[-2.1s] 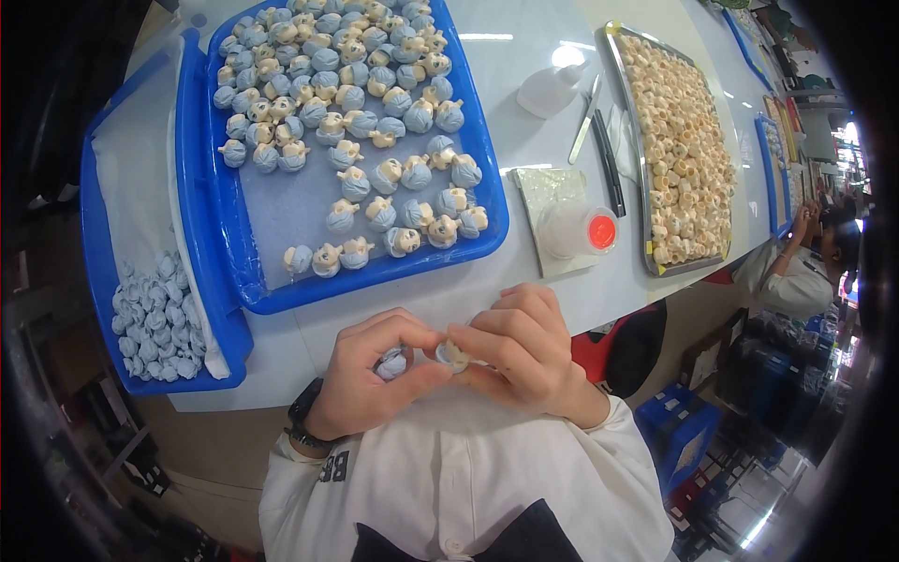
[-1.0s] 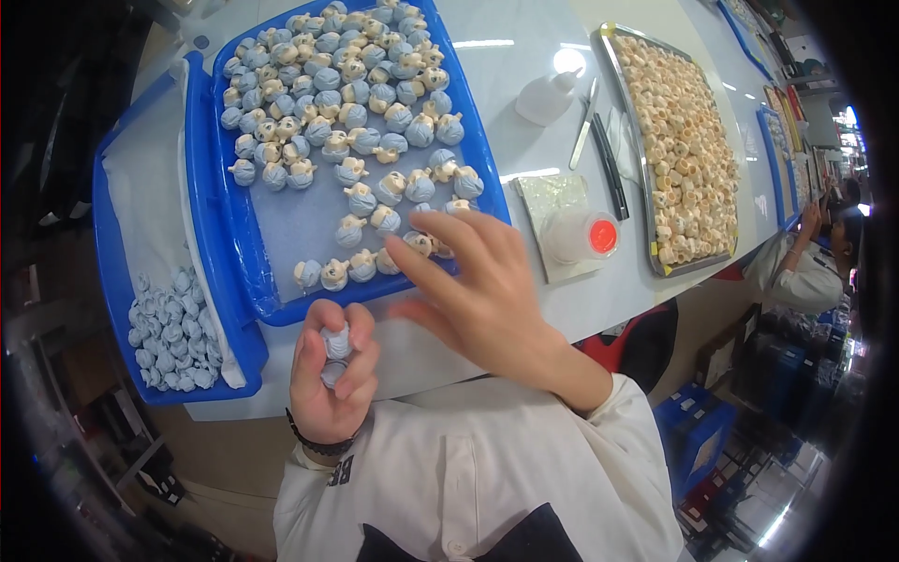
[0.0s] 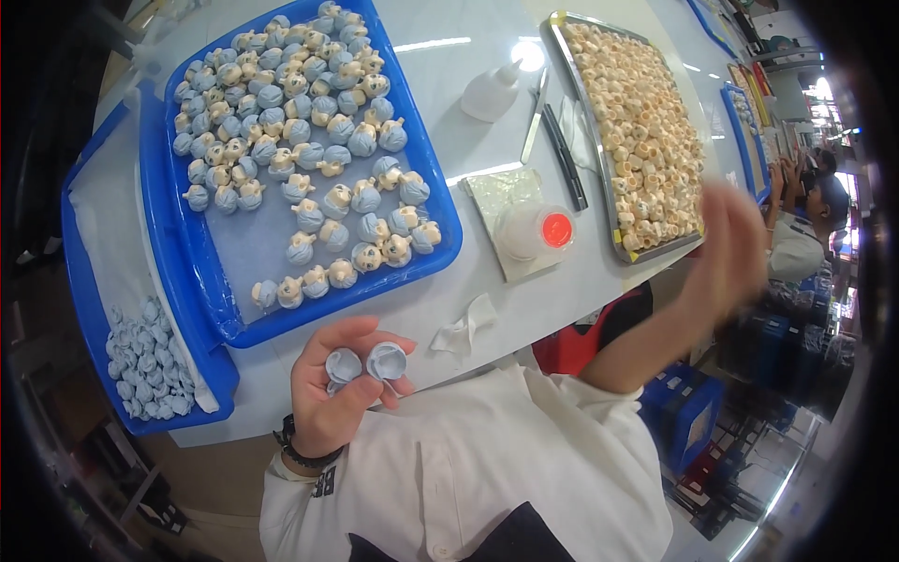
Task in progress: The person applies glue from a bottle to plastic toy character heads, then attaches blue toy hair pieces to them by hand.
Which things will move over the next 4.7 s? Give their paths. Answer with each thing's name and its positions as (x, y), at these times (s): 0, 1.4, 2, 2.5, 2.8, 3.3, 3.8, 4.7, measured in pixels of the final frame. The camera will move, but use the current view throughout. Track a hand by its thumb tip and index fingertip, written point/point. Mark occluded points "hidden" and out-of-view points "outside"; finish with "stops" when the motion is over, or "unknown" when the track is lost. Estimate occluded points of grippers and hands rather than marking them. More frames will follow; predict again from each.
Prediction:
cream toy head: hidden hidden hidden (591, 229) (557, 230) (560, 232) (499, 348) (420, 376)
blue toy hair piece: (386, 361) (397, 377) (400, 378) (402, 381) (404, 384) (403, 380) (414, 367) (406, 376)
blue toy hair piece: (343, 367) (357, 370) (360, 373) (362, 374) (363, 376) (362, 374) (357, 375) (371, 373)
left hand: (366, 384)/(368, 330) (393, 399)/(384, 359) (391, 398)/(386, 360) (390, 401)/(394, 361) (390, 403)/(397, 363) (389, 397)/(399, 357) (409, 388)/(398, 352) (399, 392)/(403, 360)
right hand: (703, 223)/(693, 216) (629, 156)/(634, 145) (630, 113)/(634, 103) (592, 238)/(603, 197) (563, 243)/(568, 216) (563, 247)/(573, 220) (501, 345)/(515, 308) (409, 399)/(414, 349)

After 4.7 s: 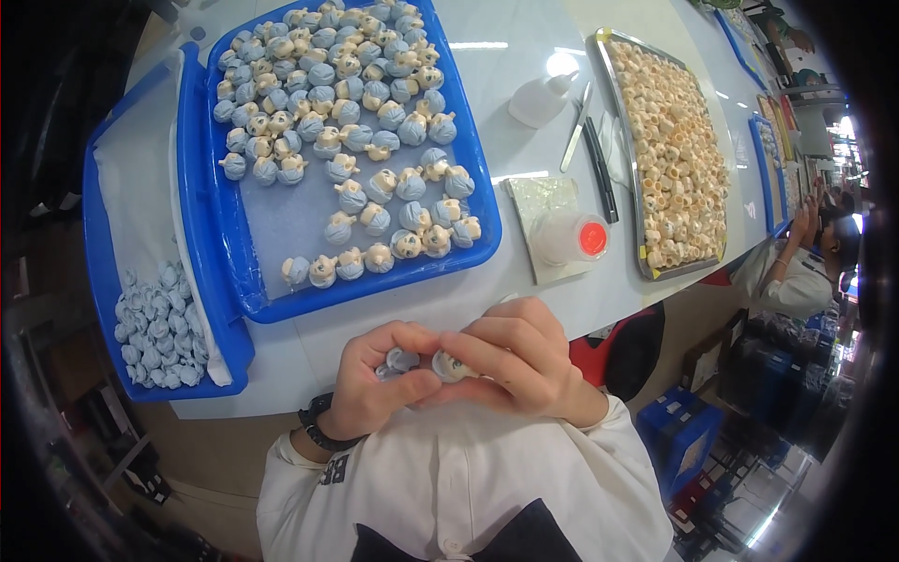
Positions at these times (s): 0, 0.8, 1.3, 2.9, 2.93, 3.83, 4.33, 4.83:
cream toy head: (455, 367) (416, 280) (372, 261) stops
blue toy hair piece: (441, 365) (407, 280) (364, 262) stops
cream toy head: hidden hidden hidden (607, 250) (604, 249) (605, 251) (477, 378) (453, 374)
blue toy hair piece: (402, 360) (341, 334) (336, 339) (398, 328) (399, 330) (407, 340) (443, 361) (438, 376)
blue toy hair piece: (386, 372) (346, 374) (347, 371) (392, 359) (393, 360) (389, 366) (386, 369) (385, 377)
left hand: (430, 381)/(435, 350) (306, 330)/(340, 273) (280, 333)/(350, 306) (364, 328)/(407, 294) (368, 334)/(408, 295) (389, 359)/(408, 301) (437, 384)/(429, 341) (434, 392)/(428, 356)
right hand: (439, 389)/(454, 340) (416, 305)/(419, 259) (417, 291)/(400, 235) (614, 259)/(620, 232) (613, 259)/(620, 232) (604, 268)/(622, 242) (484, 386)/(488, 357) (455, 406)/(456, 352)

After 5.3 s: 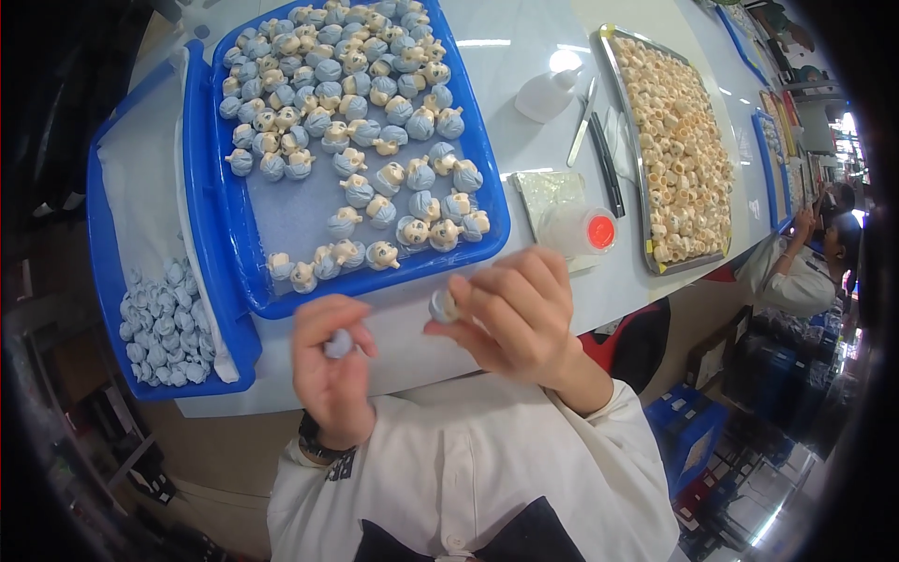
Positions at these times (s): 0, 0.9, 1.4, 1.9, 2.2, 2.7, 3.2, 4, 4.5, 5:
cream toy head: (458, 303) (402, 248) stops
blue toy hair piece: (442, 305) (405, 260) stops
cream toy head: hidden hidden (643, 233) (606, 238) (606, 240) (612, 243) (599, 231) (496, 368) (464, 362) (458, 355)
blue toy hair piece: (337, 343) (414, 340) (437, 340) (433, 351) (436, 354) (437, 351) (433, 349) (452, 354) (449, 362) (443, 348)
left hand: (364, 349)/(356, 314) (412, 364)/(420, 299) (425, 361)/(427, 312) (423, 376)/(432, 339) (424, 375)/(432, 335) (423, 374)/(425, 331) (420, 371)/(425, 329) (438, 374)/(435, 330) (437, 365)/(450, 335) (432, 361)/(457, 346)
right hand: (438, 327)/(457, 286) (679, 143)/(692, 150) (642, 238)/(654, 197) (604, 249)/(624, 228) (604, 252)/(623, 232) (611, 256)/(630, 235) (606, 243)/(616, 221) (496, 385)/(510, 355) (471, 381)/(479, 351) (442, 375)/(463, 328)

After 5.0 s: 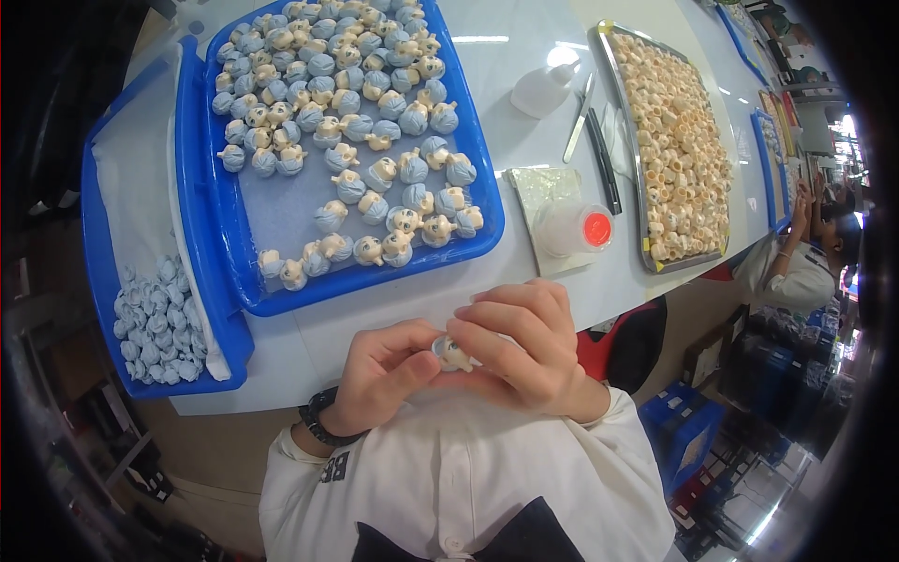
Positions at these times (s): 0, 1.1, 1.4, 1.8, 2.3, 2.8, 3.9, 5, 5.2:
cream toy head: (457, 354) (380, 253) stops
blue toy hair piece: (441, 347) (380, 245) stops
cream toy head: hidden hidden hidden hidden hidden hidden (708, 150) (719, 212) (713, 220)
left hand: (430, 361)/(455, 345) (186, 242)/(189, 219) (176, 255)/(176, 224) (185, 236)/(189, 201) (191, 223)/(188, 189) (181, 226)/(199, 211) (203, 266)/(203, 238) (189, 259)/(208, 213) (192, 257)/(208, 218)
right hand: (440, 375)/(462, 327) (462, 315)/(465, 253) (444, 352)/(439, 313) (584, 303)/(595, 278) (676, 104)/(676, 89) (681, 118)/(680, 110) (707, 158)/(710, 143) (725, 226)/(725, 207) (718, 235)/(720, 216)

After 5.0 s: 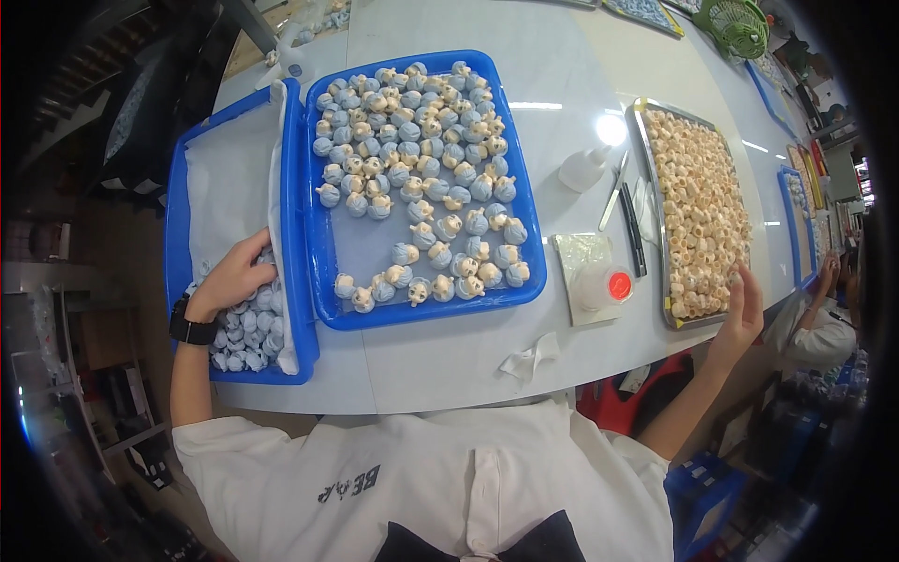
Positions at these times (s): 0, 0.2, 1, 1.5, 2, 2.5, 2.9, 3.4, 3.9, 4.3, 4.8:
cream toy head: (735, 271) (729, 279) (700, 317) (691, 314) (696, 320) hidden hidden hidden hidden hidden hidden
bunch of blue hair pieces: hidden hidden (257, 254) (237, 244) (181, 288) (446, 383) (460, 393) (457, 377) (466, 384) (463, 375) (431, 366)
blue toy hair piece: hidden hidden hidden hidden hidden hidden (493, 375) (515, 380) (513, 378) (503, 379) (427, 342)
left hand: (272, 267)/(293, 233) (275, 266)/(293, 237) (269, 264)/(267, 249) (240, 246)/(241, 233) (167, 275)/(187, 266) (433, 361)/(471, 353) (466, 387)/(510, 353) (456, 350)/(496, 342) (469, 354)/(501, 352) (490, 399)/(502, 362) (398, 335)/(444, 337)
right hand: (739, 283)/(741, 266) (732, 291)/(736, 274) (704, 321)/(706, 306) (695, 319)/(698, 302) (698, 323)/(703, 306) (514, 399)/(499, 386) (496, 393)/(503, 363) (508, 395)/(518, 378) (506, 393)/(519, 376) (497, 394)/(511, 380) (561, 394)/(554, 344)

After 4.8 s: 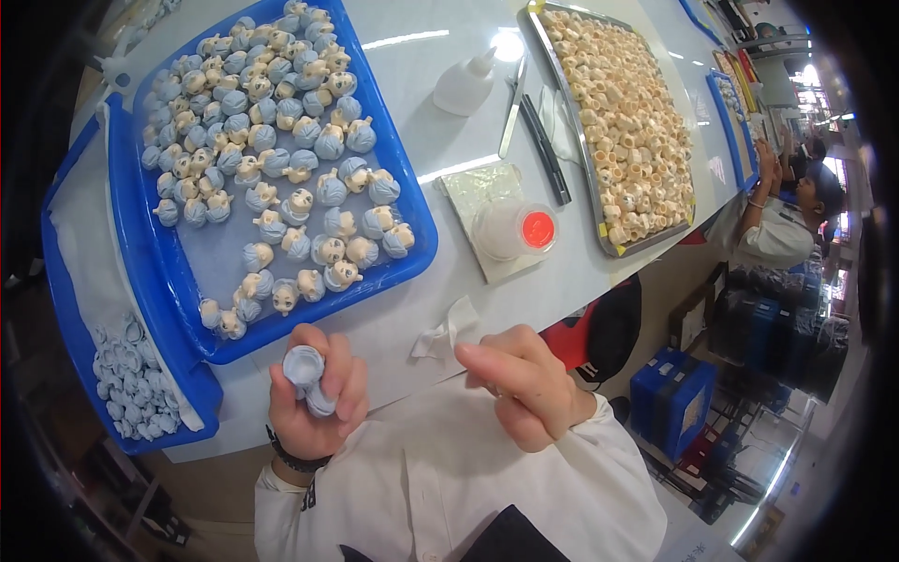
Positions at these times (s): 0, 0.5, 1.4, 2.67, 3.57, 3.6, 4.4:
cream toy head: hidden (465, 380) (417, 394) (535, 226) (560, 242) (558, 240) (420, 394)
bunch of blue hair pieces: (317, 393) (329, 398) (355, 406) (352, 400) (341, 405) (342, 405) (358, 410)
blue toy hair piece: (303, 365) (358, 396) (398, 411) (394, 406) (392, 396) (394, 394) (405, 394)
left hand: (267, 370)/(323, 351) (310, 403)/(358, 368) (395, 437)/(385, 383) (386, 430)/(387, 380) (388, 422)/(363, 375) (390, 422)/(364, 374) (407, 413)/(391, 369)
right hand: (487, 386)/(454, 345) (442, 395)/(426, 358) (438, 413)/(423, 389) (547, 242)/(547, 219) (558, 257)/(580, 235) (557, 256)/(578, 235) (441, 394)/(436, 383)

